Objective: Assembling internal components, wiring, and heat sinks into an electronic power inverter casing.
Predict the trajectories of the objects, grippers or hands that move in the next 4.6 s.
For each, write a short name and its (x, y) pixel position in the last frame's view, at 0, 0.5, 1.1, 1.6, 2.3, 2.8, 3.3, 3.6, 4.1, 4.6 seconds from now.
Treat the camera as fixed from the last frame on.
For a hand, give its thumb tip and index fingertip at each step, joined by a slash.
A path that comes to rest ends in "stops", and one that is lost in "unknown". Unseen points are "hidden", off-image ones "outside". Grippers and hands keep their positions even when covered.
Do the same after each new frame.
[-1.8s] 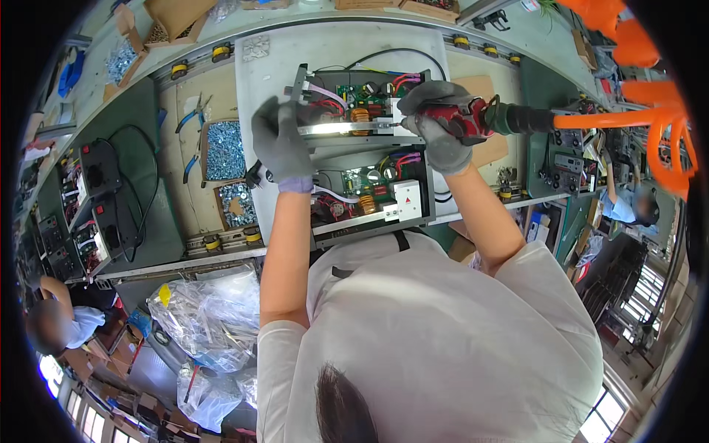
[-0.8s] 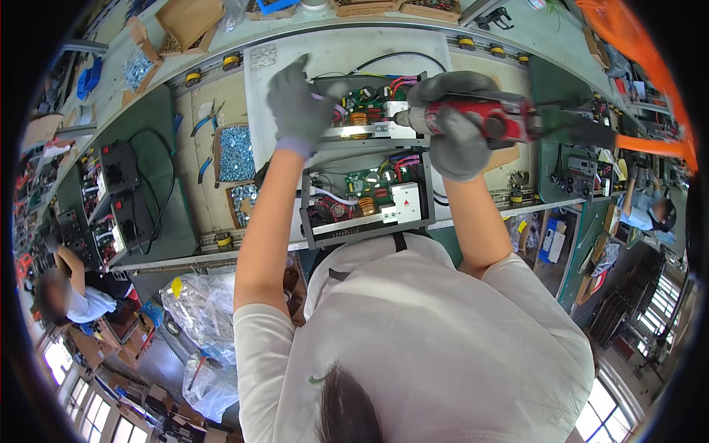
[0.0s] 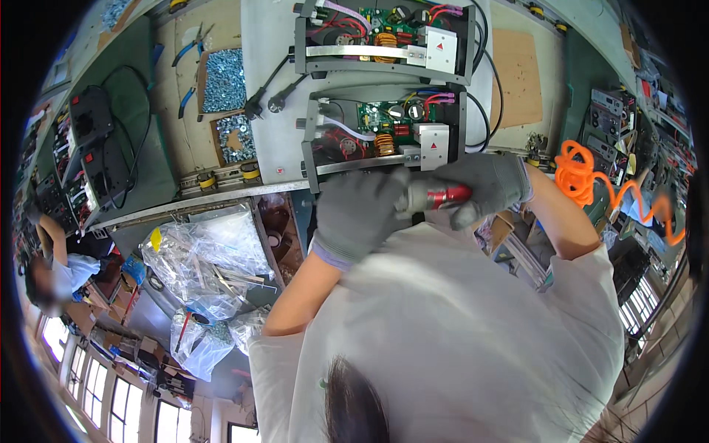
red pneumatic screwdriver: (441, 196) (425, 152) (420, 157) (417, 158) (439, 51) (423, 54) (421, 55) (416, 58) (413, 54) (527, 126)
white pallet tray: (360, 75) (360, 75) (360, 75) (360, 75) (360, 75) (360, 75) (360, 75) (360, 75) (360, 75) (373, 51)
left hand: (402, 212)/(399, 174) (356, 190)/(292, 139) (355, 188)/(298, 139) (358, 190)/(297, 141) (340, 105)/(267, 52) (344, 99)/(284, 33) (340, 104)/(281, 36) (344, 100)/(281, 36) (345, 97)/(283, 34) (279, 164)/(250, 148)
right hand: (451, 222)/(442, 195) (445, 170)/(427, 134) (440, 169)/(430, 140) (433, 173)/(419, 142) (456, 70)/(433, 37) (451, 62)/(422, 38) (446, 66)/(415, 36) (440, 66)/(410, 42) (431, 68)/(403, 43) (528, 158)/(523, 133)

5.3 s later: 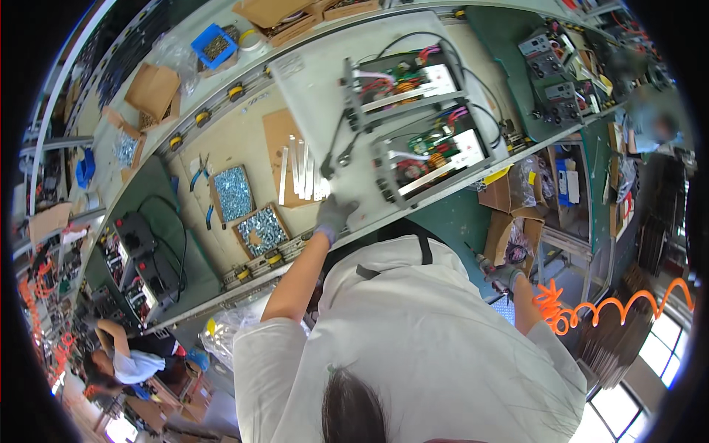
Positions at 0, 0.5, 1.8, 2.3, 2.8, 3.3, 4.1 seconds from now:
red pneumatic screwdriver: (493, 275) (493, 243) hidden hidden hidden hidden hidden
white pallet tray: (382, 120) (446, 102) (456, 86) stops
open inverter casing with metal bar: (404, 86) (471, 68) stops
open inverter casing with metal bar: (432, 153) (495, 120) stops
dark green pallet tray: (161, 244) (161, 244) (161, 244) (153, 252) (186, 225) (248, 185) (266, 177)
open inverter casing with loose wires: (125, 241) (125, 241) (125, 241) (125, 241) (150, 222) (215, 166) (252, 144)
open inverter casing with loose wires: (150, 286) (150, 286) (150, 286) (150, 286) (178, 273) (254, 227) (291, 209)
left hand: (355, 203)/(340, 199) (418, 181)/(403, 172) (241, 270)/(228, 276) (223, 273)/(208, 279) (276, 247)/(258, 253) (290, 268)/(288, 260) (275, 212)/(275, 196)
right hand: (486, 281)/(490, 281) (492, 254)/(501, 255) (451, 196)/(461, 192) (357, 221)/(363, 211) (344, 214)/(347, 203) (366, 218)/(357, 194) (345, 170)/(331, 161)

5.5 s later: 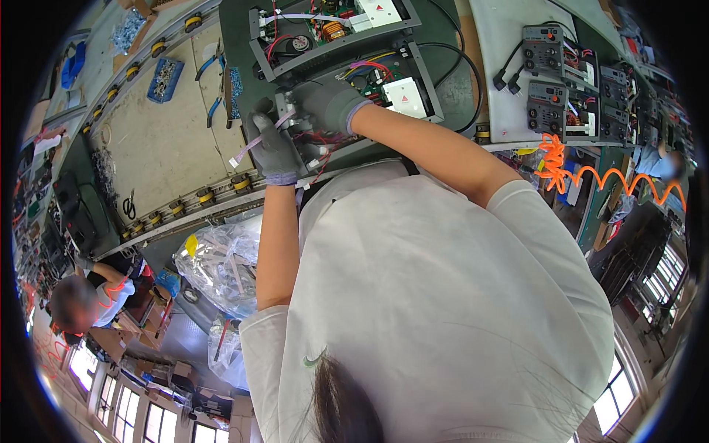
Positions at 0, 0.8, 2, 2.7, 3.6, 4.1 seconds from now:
white and purple ribbon cable: (260, 138) (263, 133) (278, 145) (264, 130) (273, 141) (291, 128)
left hand: (256, 115)/(267, 100) (270, 104)/(275, 90) (297, 134)/(296, 124) (259, 135)/(253, 120) (311, 129)/(281, 111) (286, 135)/(283, 129)
right hand: (317, 116)/(306, 104) (314, 126)/(306, 111) (313, 131)/(303, 124) (298, 117)/(299, 111) (300, 129)/(292, 120) (341, 137)/(326, 146)

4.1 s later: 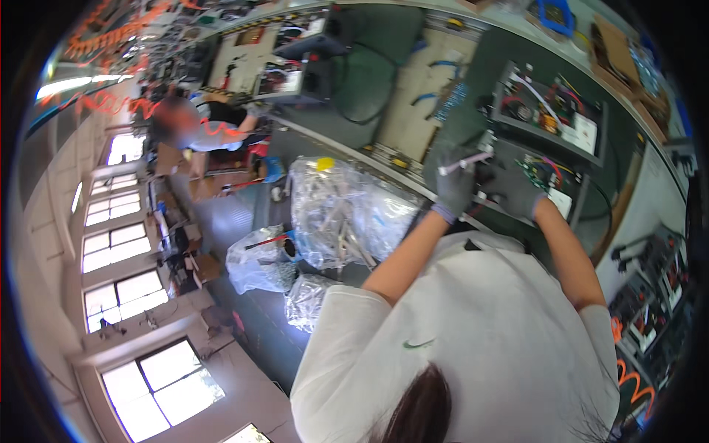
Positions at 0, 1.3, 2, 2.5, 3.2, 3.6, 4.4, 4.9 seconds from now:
white and purple ribbon cable: (465, 162) (469, 162) (456, 158) (461, 162) (462, 162) (472, 153) (460, 148) (452, 143)
left hand: (469, 162)/(469, 156) (485, 174)/(485, 168) (440, 154)/(452, 148) (449, 150)/(464, 147) (461, 161)/(461, 152) (476, 171)/(476, 140) (489, 144)/(486, 131) (478, 141)/(475, 126)
right hand: (498, 197)/(485, 194) (499, 181)/(494, 170) (490, 171)/(489, 167) (490, 169)/(491, 164) (490, 168)/(491, 163) (483, 179)/(483, 168) (500, 154)/(496, 146) (498, 150)/(494, 145)

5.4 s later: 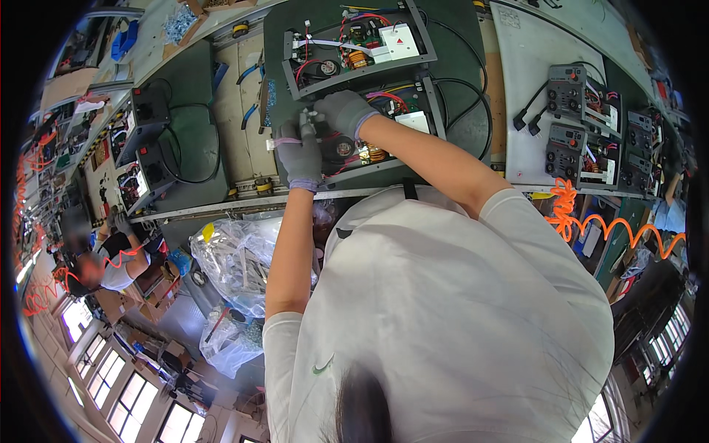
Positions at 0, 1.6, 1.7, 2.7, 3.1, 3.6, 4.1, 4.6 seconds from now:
white and purple ribbon cable: (288, 141) (301, 149) (301, 149) (295, 145) (296, 143) (296, 140) (288, 146) (315, 140)
left hand: (306, 123)/(299, 115) (287, 163)/(296, 150) (286, 162)/(295, 151) (273, 150)/(279, 137) (276, 150)/(282, 136) (284, 144)/(290, 134) (288, 140)/(293, 129) (317, 135)/(312, 133)
right hand: (325, 116)/(321, 113) (325, 180)/(319, 172) (324, 181)/(318, 173) (323, 140)/(325, 138) (321, 139)/(322, 136) (315, 142)/(316, 136) (335, 116)/(323, 105) (327, 141)/(319, 130)

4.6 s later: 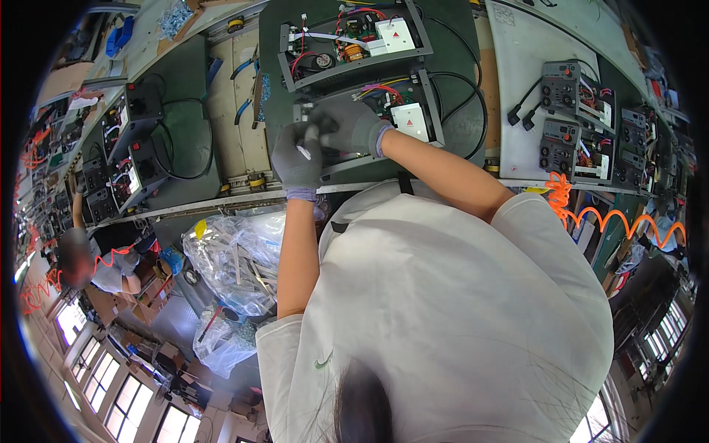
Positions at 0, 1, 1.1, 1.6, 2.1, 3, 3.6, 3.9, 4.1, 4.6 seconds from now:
white and purple ribbon cable: (310, 133) (295, 138) (294, 138) (301, 135) (307, 133) (305, 130) (357, 134) (357, 130) (357, 135) hidden
left hand: (312, 128)/(306, 126) (294, 130)/(292, 118) (294, 130)/(292, 118) (304, 134)/(295, 118) (303, 128)/(298, 116) (308, 133)/(296, 120) (366, 140)/(355, 126) (360, 138)/(351, 129) (356, 136)/(349, 130) (350, 139)/(344, 129)
right hand: (322, 133)/(314, 122) (318, 107)/(316, 104) (319, 108)/(318, 104) (321, 108)/(322, 105) (329, 98)/(302, 92) (337, 104)/(324, 88) (374, 131)/(369, 121) (373, 125)/(362, 117) (373, 128)/(362, 116) (367, 181)/(360, 165)

